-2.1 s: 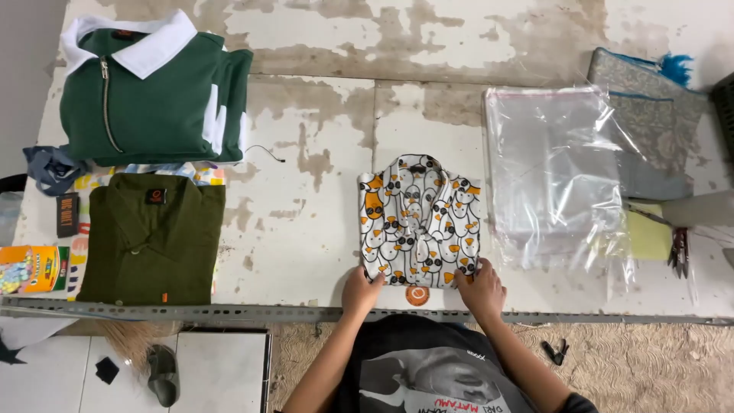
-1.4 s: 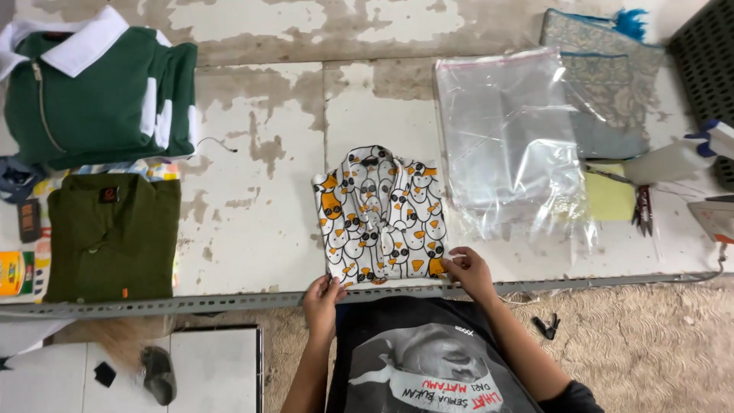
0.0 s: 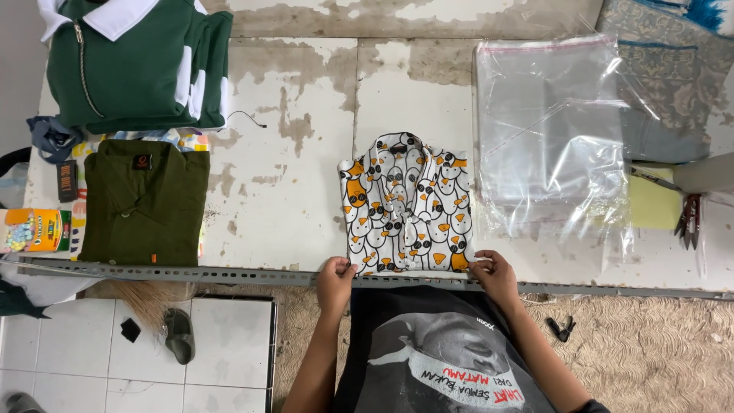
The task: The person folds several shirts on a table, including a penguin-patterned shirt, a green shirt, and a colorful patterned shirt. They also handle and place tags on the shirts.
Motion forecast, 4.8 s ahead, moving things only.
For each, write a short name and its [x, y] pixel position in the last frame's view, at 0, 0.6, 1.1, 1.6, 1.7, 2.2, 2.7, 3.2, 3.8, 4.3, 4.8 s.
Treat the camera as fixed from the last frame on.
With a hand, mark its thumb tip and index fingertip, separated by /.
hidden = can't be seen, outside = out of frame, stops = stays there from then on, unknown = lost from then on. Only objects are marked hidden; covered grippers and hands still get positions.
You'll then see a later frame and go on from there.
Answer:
clear plastic bag: [553, 149] [553, 149] [553, 149] [559, 154] [557, 160] [547, 248] [447, 224] [398, 209] [391, 198] [405, 198] [407, 204]
left hand: [355, 266]/[347, 264] [390, 260]/[388, 235] [420, 277]/[416, 241] [456, 281]/[474, 254] [458, 282]/[475, 253] [478, 265]/[493, 265] [390, 241]/[388, 239] [327, 228]/[335, 227] [347, 239]/[353, 229] [355, 251]/[355, 247] [359, 278]/[354, 272]
right hand: [470, 265]/[475, 257] [434, 253]/[446, 221] [510, 245]/[516, 239] [511, 299]/[543, 263] [551, 305]/[535, 278] [510, 332]/[485, 329] [468, 151]/[439, 141] [458, 238]/[467, 247] [428, 220]/[445, 225] [457, 234]/[465, 226] [462, 242]/[473, 235]

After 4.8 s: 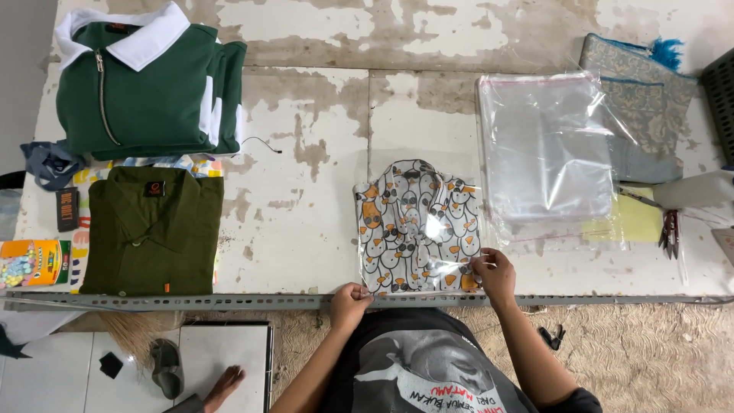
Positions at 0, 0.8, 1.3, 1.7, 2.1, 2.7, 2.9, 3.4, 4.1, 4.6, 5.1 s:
penguin-patterned shirt: [417, 229] [417, 229] [418, 229] [418, 228] [418, 229] [400, 200] [389, 188] [388, 192] [389, 190] [396, 189] [396, 189]
clear plastic bag: [420, 225] [419, 231] [419, 230] [420, 230] [419, 231] [400, 200] [390, 192] [390, 221] [295, 206] [282, 204] [283, 213]
left hand: [374, 298]/[367, 292] [381, 317]/[370, 306] [369, 292]/[366, 298] [368, 283]/[361, 286] [372, 276]/[371, 275] [347, 231]/[340, 231] [342, 229]/[336, 229] [355, 269]/[335, 254] [313, 279]/[305, 258] [330, 274]/[328, 256] [321, 265]/[321, 260]
right hand: [474, 259]/[482, 252] [471, 266]/[482, 255] [473, 273]/[481, 262] [475, 267]/[486, 262] [465, 266]/[467, 261] [446, 218]/[444, 212] [439, 200]/[437, 198] [447, 263]/[446, 260] [361, 226]/[361, 215] [386, 264]/[395, 233] [418, 246]/[401, 237]

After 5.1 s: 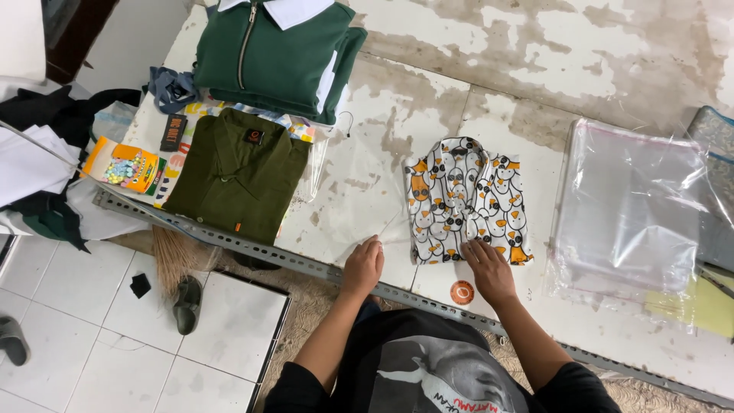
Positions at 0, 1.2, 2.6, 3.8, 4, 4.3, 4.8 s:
penguin-patterned shirt: [467, 204] [467, 204] [467, 204] [488, 260] [498, 271] [484, 267] [503, 264]
clear plastic bag: [361, 189] [447, 162] [384, 187] [394, 159] [398, 156] [409, 161] [394, 167]
left hand: [382, 248]/[381, 244] [400, 255]/[411, 237] [399, 269]/[401, 241] [412, 226]/[411, 217] [419, 219]/[417, 208] [422, 220]/[413, 193] [457, 271]/[459, 243]
right hand: [476, 260]/[462, 246] [420, 229]/[407, 214] [409, 253]/[405, 246] [519, 232]/[525, 224] [524, 252]/[530, 238] [519, 232]/[538, 219] [473, 246]/[475, 217]

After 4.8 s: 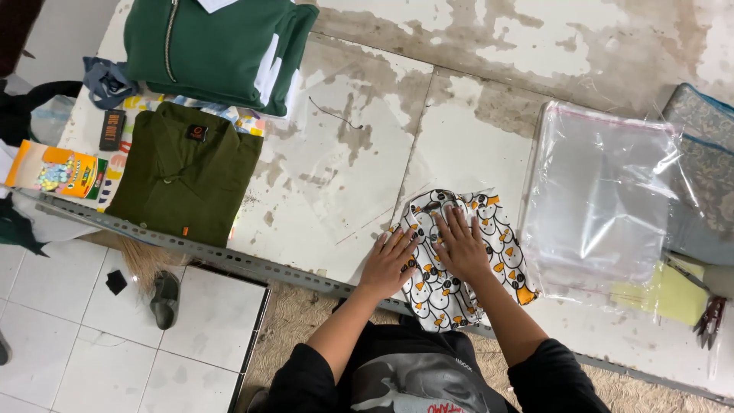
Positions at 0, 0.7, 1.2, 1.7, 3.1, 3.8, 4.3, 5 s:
clear plastic bag: [353, 166] [353, 166] [338, 152] [372, 120] hidden hidden hidden hidden
dark hang tag: [111, 130] [111, 130] [111, 130] [117, 126] [224, 189] [340, 259] [356, 274] [349, 280]
thin black tag string: [335, 116] [335, 116] [335, 116] [335, 116] [328, 175] hidden hidden hidden
left hand: [416, 268]/[419, 238] [301, 281]/[290, 266] [126, 160]/[120, 152] [133, 144]/[112, 126] [214, 195]/[226, 189] [327, 269]/[330, 267] [353, 269]/[359, 286] [344, 262]/[352, 268]
right hand: [432, 242]/[434, 212] [430, 224]/[429, 204] [338, 205]/[342, 176] [422, 133]/[419, 135] [331, 196]/[323, 185] [357, 270]/[364, 263] [376, 276]/[375, 269] [369, 280]/[365, 274]

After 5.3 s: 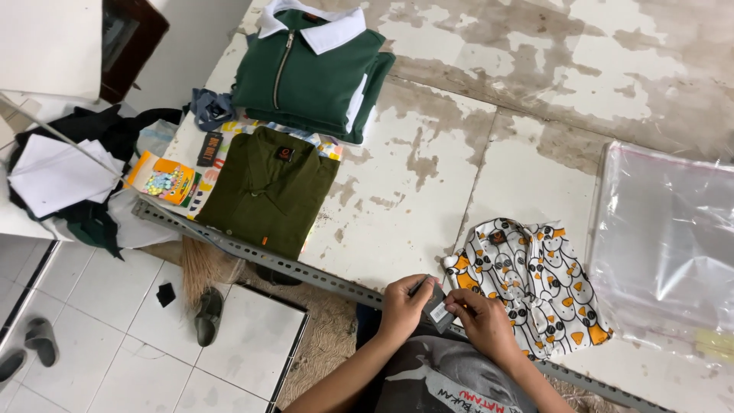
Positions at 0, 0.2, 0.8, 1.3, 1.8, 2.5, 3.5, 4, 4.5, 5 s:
left hand: [432, 281]/[441, 284] [431, 284]/[436, 294] [430, 281]/[441, 287] [446, 282]/[450, 308] [439, 289]/[451, 299] [438, 290]/[450, 293] [437, 289]/[449, 292] [441, 283]/[456, 288] [441, 276]/[451, 293] [425, 266]/[448, 283]
right hand: [448, 307]/[447, 303] [446, 308]/[446, 309] [449, 308]/[448, 301] [452, 301]/[448, 297] stops

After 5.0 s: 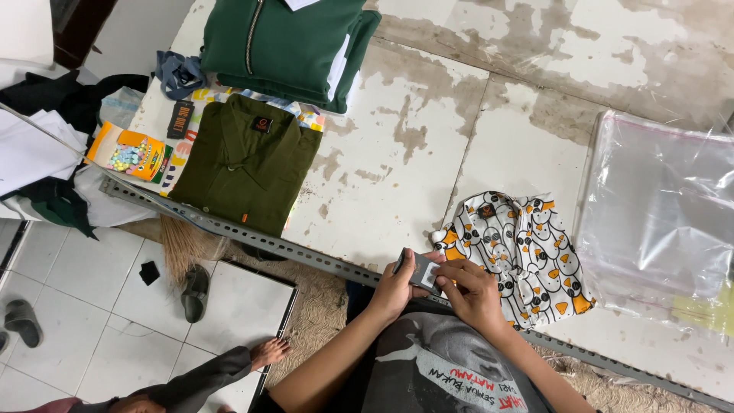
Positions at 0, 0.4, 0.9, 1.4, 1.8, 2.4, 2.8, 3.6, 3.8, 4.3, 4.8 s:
left hand: [412, 243]/[436, 259] [410, 244]/[436, 253] [409, 244]/[434, 251] [408, 244]/[434, 249] [407, 245]/[432, 250] [404, 246]/[426, 264] [399, 258]/[415, 276] [402, 256]/[426, 265] [398, 254]/[426, 262] [387, 249]/[431, 255] [428, 271]/[426, 256]
right hand: [440, 274]/[433, 272] [433, 288]/[431, 283] [433, 286]/[429, 281] [432, 286]/[430, 281] [431, 287]/[428, 280] [435, 281]/[425, 269] [437, 277]/[427, 264] [443, 276]/[433, 253] [443, 276]/[433, 254] [443, 275]/[433, 254] [437, 281]/[435, 271]

